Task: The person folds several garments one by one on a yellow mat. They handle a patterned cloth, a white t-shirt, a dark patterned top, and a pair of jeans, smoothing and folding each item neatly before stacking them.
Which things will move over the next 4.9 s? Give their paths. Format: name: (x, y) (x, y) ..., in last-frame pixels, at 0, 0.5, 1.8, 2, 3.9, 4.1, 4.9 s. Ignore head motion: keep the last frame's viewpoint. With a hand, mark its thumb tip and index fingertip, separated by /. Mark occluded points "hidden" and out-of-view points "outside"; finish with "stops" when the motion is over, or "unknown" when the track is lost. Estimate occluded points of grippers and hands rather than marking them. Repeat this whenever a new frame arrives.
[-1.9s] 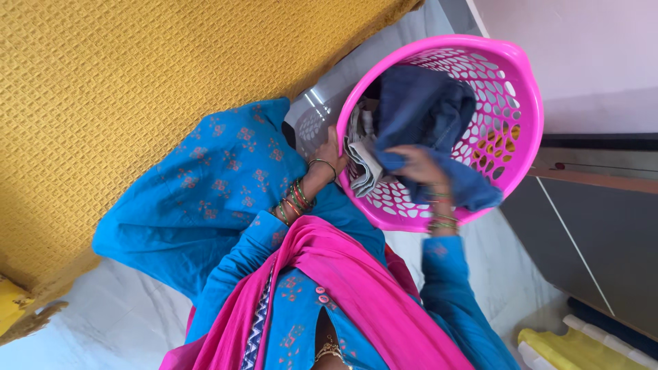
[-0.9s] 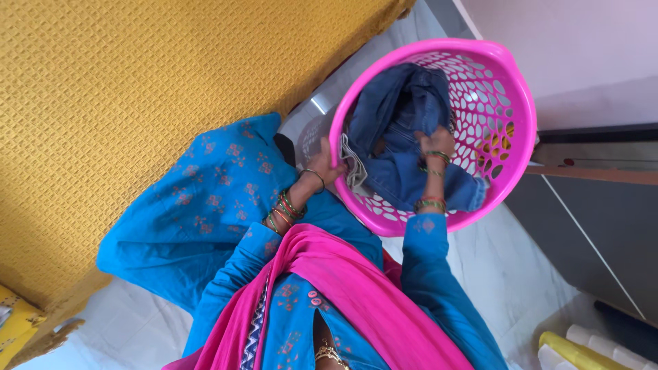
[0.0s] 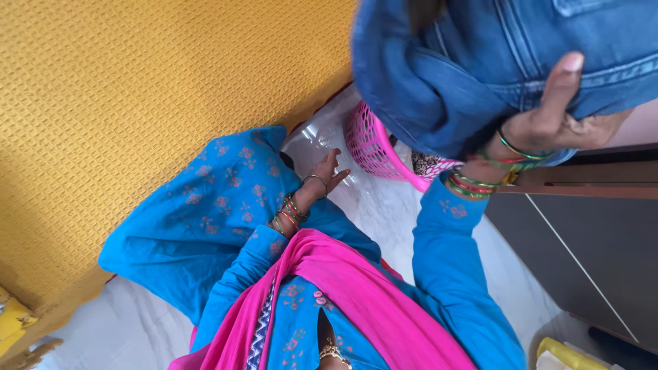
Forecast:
blue denim jeans: (483, 62) (175, 54) (197, 60) (186, 58) (353, 25) outside (131, 78)
left hand: (349, 172)/(338, 152) (345, 169)/(339, 149) (117, 152)/(113, 128) (100, 137)/(101, 123) (200, 174)/(166, 109) (120, 153)/(106, 122) (98, 202)/(108, 204)
right hand: (578, 60)/(594, 55) outside (316, 126)/(323, 113) (323, 70)/(325, 68) unknown

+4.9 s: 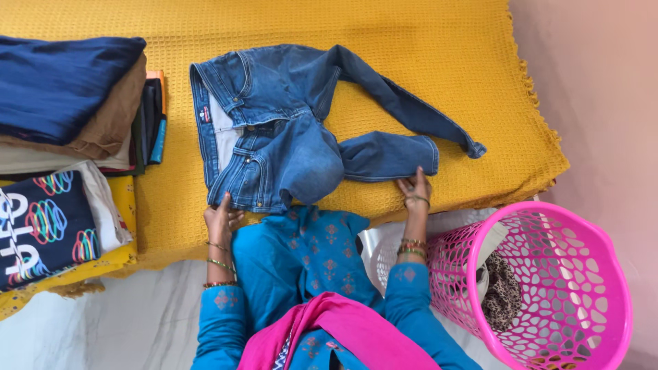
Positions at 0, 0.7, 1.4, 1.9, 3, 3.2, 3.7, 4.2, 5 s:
blue denim jeans: (303, 128) (320, 142) (314, 121) (314, 110) (330, 115) (325, 115) (307, 126) (314, 131) (332, 141)
left hand: (227, 192)/(228, 198) (207, 190)/(213, 196) (224, 113)/(205, 108) (251, 95)/(217, 84) (245, 91)/(208, 95) (243, 93)/(218, 100) (207, 109)/(181, 106) (326, 101)/(324, 92) (307, 100)/(299, 80)
right hand: (418, 164)/(417, 166) (594, 155)/(598, 177) (469, 123)/(466, 113) (555, 20)/outside (433, 45)/(422, 51) (458, 46)/(447, 52) (502, 72)/(502, 73) (459, 67)/(465, 71) (310, 96)/(315, 76)

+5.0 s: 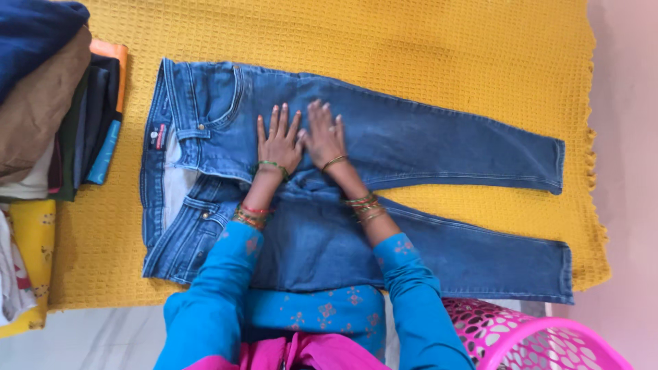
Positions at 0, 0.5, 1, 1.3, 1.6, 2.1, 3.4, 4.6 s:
blue denim jeans: (324, 185) (324, 185) (324, 185) (324, 185) (324, 185) (324, 185) (310, 182) (326, 177)
left hand: (306, 136)/(300, 108) (305, 140)/(294, 113) (302, 142)/(292, 116) (310, 149)/(301, 129) (362, 236)/(367, 217) (354, 244)/(355, 219) (144, 259)/(152, 250) (165, 154)/(148, 159)
right hand: (312, 128)/(324, 102) (495, 143)/(518, 141) (515, 147)/(537, 140) (476, 188)/(483, 180) (381, 248)/(386, 226) (511, 236)/(530, 234) (503, 263)/(498, 259) (500, 147)/(504, 154)

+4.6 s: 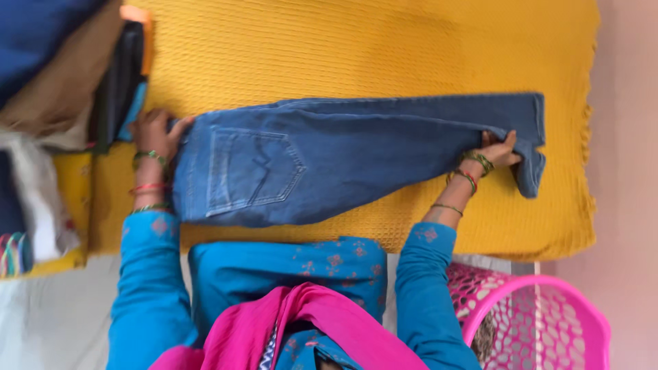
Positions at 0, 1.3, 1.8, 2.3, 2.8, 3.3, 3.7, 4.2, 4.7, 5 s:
blue denim jeans: (344, 154) (338, 162) (365, 114) (354, 136) (346, 136) (361, 131) (364, 136) (365, 145) (369, 154) (376, 146)
left hand: (191, 122)/(173, 125) (177, 161)/(165, 139) (110, 99)/(108, 107) (179, 167)/(184, 154) (243, 174)/(250, 166) (265, 136)/(269, 130) (269, 139)/(270, 126) (287, 150)/(292, 135) (223, 149)/(234, 143) (229, 111)/(215, 100)
right hand: (518, 133)/(520, 140) (493, 106)/(488, 104) (614, 168)/(614, 160) (416, 161)/(422, 151) (294, 120)/(288, 115) (295, 125)/(294, 120) (293, 126)/(292, 121) (292, 133)/(291, 127) (321, 111)/(320, 108) (319, 112)/(318, 108)

